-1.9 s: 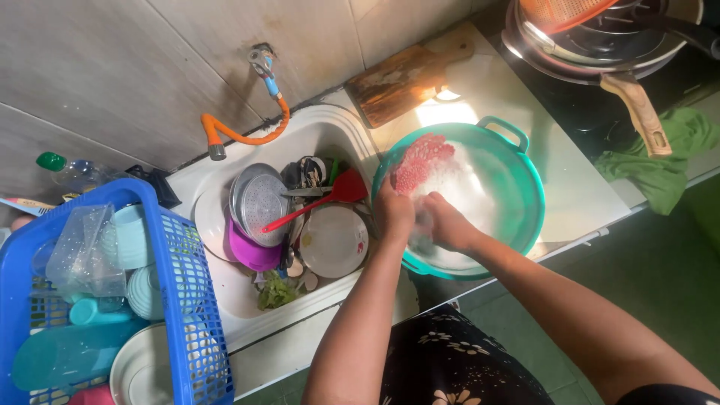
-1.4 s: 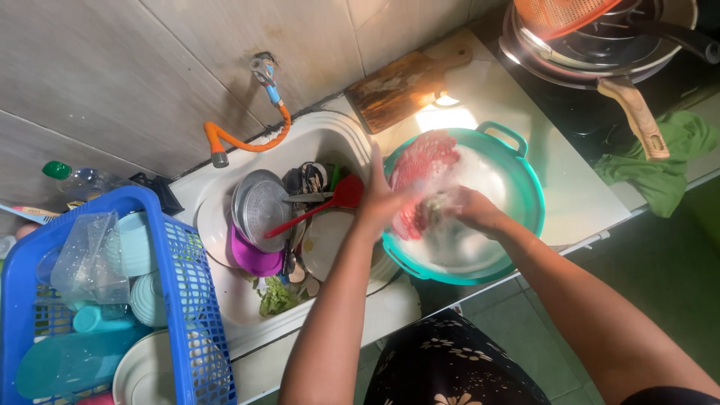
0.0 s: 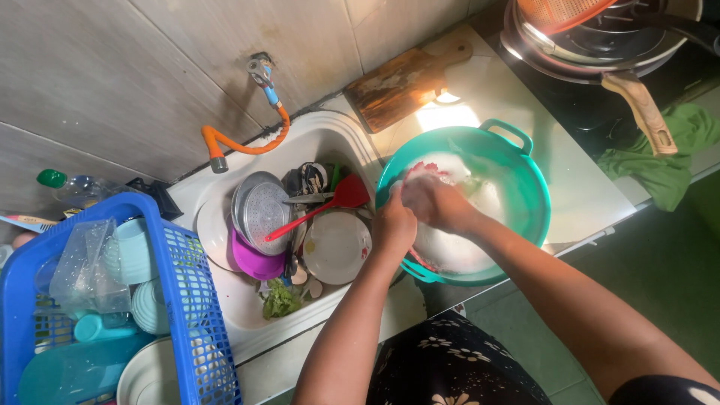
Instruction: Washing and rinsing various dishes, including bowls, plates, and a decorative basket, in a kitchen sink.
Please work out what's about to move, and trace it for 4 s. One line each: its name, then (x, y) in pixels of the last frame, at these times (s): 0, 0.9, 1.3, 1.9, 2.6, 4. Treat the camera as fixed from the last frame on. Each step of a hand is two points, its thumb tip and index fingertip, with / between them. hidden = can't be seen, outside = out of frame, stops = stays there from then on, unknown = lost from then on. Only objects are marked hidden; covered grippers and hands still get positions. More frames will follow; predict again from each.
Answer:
red lace-pattern plastic basket: (423, 208) (429, 218) (429, 206) (435, 229) (423, 214) (405, 179)
green scouring pad: (443, 191) (455, 223) (414, 189) (427, 190) (433, 189) (481, 193)
left hand: (403, 208)/(398, 184) (399, 208)/(399, 182) (403, 204)/(400, 188) (405, 218)/(410, 196) (400, 214)/(402, 190) (380, 180)/(378, 169)
right hand: (417, 211)/(414, 192) (465, 216)/(458, 205) (415, 222)/(413, 189) (420, 198)/(426, 180) (429, 204)/(431, 189) (469, 219)/(478, 213)

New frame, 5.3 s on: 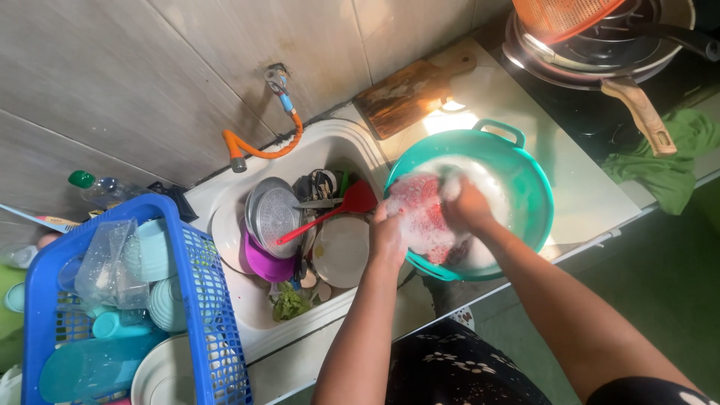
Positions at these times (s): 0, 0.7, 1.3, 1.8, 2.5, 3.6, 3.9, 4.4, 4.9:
red lace-pattern plastic basket: (422, 216) (427, 212) (434, 204) (433, 212) (445, 222) (432, 202) (423, 182) (429, 185) (413, 177)
green scouring pad: (451, 189) (468, 186) (460, 164) (446, 164) (431, 176) (471, 176) (480, 140) (476, 116) (474, 182)
left hand: (404, 210)/(400, 194) (409, 210)/(403, 194) (422, 223)/(420, 198) (424, 229)/(423, 207) (437, 221)/(436, 211) (431, 239)/(431, 219) (373, 190)/(398, 188) (375, 178)/(400, 178) (400, 203)/(402, 187)
right hand: (449, 197)/(457, 174) (444, 201)/(451, 180) (458, 172)/(460, 151) (445, 165)/(448, 148) (429, 189)/(428, 159) (458, 158)/(451, 159) (464, 131)/(464, 129) (453, 126)/(454, 119) (473, 208)/(468, 184)

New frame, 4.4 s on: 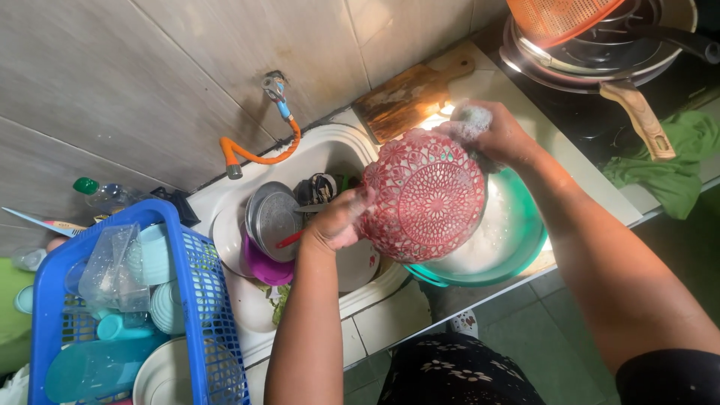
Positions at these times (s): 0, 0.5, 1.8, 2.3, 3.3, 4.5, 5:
red lace-pattern plastic basket: (424, 196) (409, 186) (420, 207) (414, 209) (430, 198) (289, 252) (306, 236)
green scouring pad: (472, 126) (473, 189) (450, 164) (428, 159) (412, 208) hidden (421, 226)
left hand: (369, 190)/(395, 188) (397, 212)/(399, 196) (412, 241)/(413, 226) (409, 242)/(410, 230) (404, 239)/(411, 221) (266, 249)/(270, 240) (298, 219)/(303, 224)
right hand: (449, 136)/(450, 129) (473, 215)/(468, 191) (444, 172)/(443, 153) (431, 172)/(428, 146) (415, 229)/(417, 195) (269, 137)/(265, 136) (274, 91)/(274, 96)

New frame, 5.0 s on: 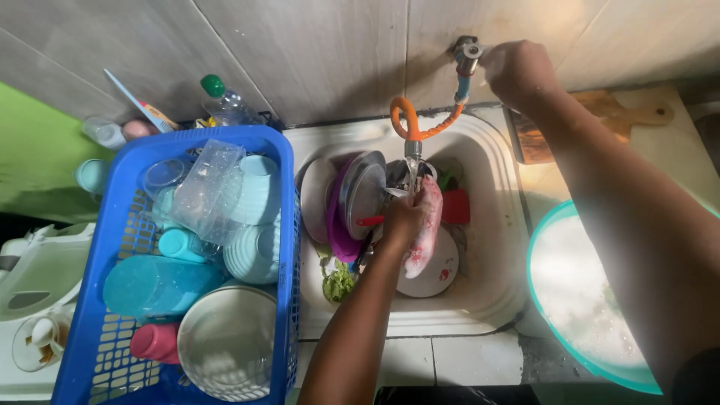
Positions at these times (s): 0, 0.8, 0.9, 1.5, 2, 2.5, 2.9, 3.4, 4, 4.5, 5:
red lace-pattern plastic basket: (424, 225) (414, 221) (416, 219) (426, 224) (402, 197) (420, 203) (443, 239) (478, 218) (412, 228) (406, 214) (395, 189)
orange flexible faucet hose: (409, 119) (413, 113) (420, 114) (433, 130) (433, 130) (433, 130) (433, 130) (433, 130) (403, 129) (411, 119) (408, 126)
left hand: (426, 204)/(425, 212) (411, 134)/(414, 135) (424, 141)/(427, 140) (384, 178)/(389, 171) (377, 231)/(380, 230) (387, 227)/(394, 220) (445, 204)/(451, 198) (477, 192)/(481, 182) (404, 158)/(414, 151) (430, 144)/(427, 140) (374, 222)/(398, 226)
right hand: (492, 59)/(481, 64) (384, 213)/(376, 198) (388, 210)/(381, 195) (421, 212)/(420, 207) (419, 199)/(416, 179) (451, 200)/(441, 181) (443, 209)/(434, 204) (484, 199)/(494, 190) (397, 211)/(398, 202) (393, 187)/(389, 181) (407, 176)/(413, 160)

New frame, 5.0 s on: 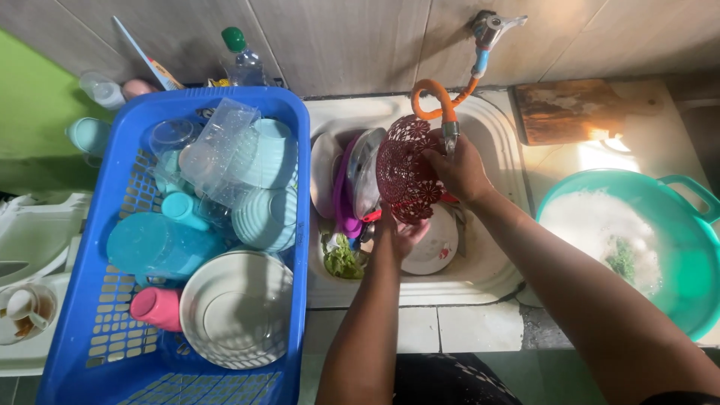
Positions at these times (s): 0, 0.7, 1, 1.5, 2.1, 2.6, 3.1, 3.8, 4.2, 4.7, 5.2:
red lace-pattern plastic basket: (408, 169) (451, 183) (456, 203) (417, 170) (446, 210) (442, 189) (404, 165) (452, 214) (460, 183) (469, 185) (459, 193)
left hand: (383, 204)/(406, 209) (445, 177)/(441, 179) (471, 168)/(463, 163) (395, 187)/(380, 184) (399, 212)/(405, 210) (448, 152)/(418, 155) (380, 180)/(391, 178) (414, 216)/(400, 191) (449, 188)/(448, 183) (456, 171)/(469, 167) (444, 178)/(454, 170)
right hand: (427, 153)/(432, 138) (459, 173)/(457, 164) (470, 174)/(473, 147) (418, 214)/(406, 203) (419, 185)/(413, 181) (434, 190)/(430, 181) (415, 171)/(417, 164) (423, 181)/(419, 171) (477, 161)/(473, 152) (500, 95)/(499, 58) (502, 86)/(510, 9)

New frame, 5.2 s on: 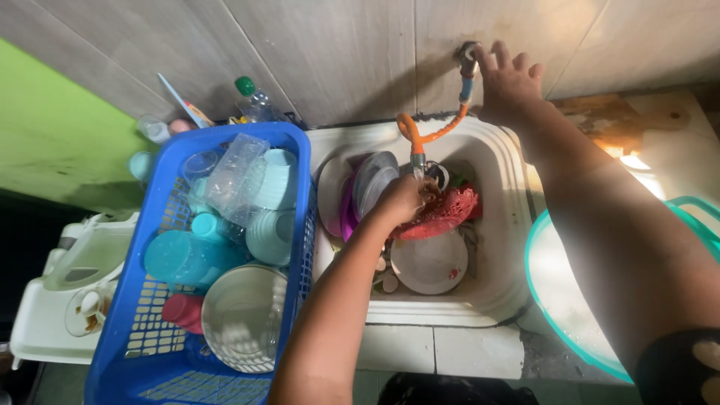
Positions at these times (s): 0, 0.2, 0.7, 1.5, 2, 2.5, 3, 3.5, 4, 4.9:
red lace-pattern plastic basket: (439, 214) (430, 219) (391, 240) (253, 191) (192, 202) (221, 292) (230, 296) (240, 300) (249, 304) (249, 304)
large white bowl: (248, 318) (248, 318) (248, 318) (248, 318) (228, 316) (181, 353) (225, 316) (223, 314) (194, 339) (200, 334)
clear rectangular plastic container: (237, 178) (237, 178) (237, 178) (237, 178) (237, 178) (237, 178) (237, 178) (237, 178) (226, 167) (226, 182)
left hand: (425, 198)/(435, 191) (416, 194)/(424, 188) (385, 221)/(383, 217) (243, 213)/(240, 217) (242, 271)/(237, 263) (188, 320)/(182, 314) (242, 276)/(228, 252) (246, 263)/(230, 252) (204, 284)/(199, 285) (204, 277)/(202, 281)
right hand: (477, 114)/(479, 45) (469, 113)/(484, 49) (448, 116)/(462, 71) (284, 155)/(287, 146) (235, 172)/(235, 164) (209, 279)/(216, 268) (239, 253)/(232, 246) (244, 238)/(238, 231) (219, 176)/(241, 141) (239, 166)/(226, 169)

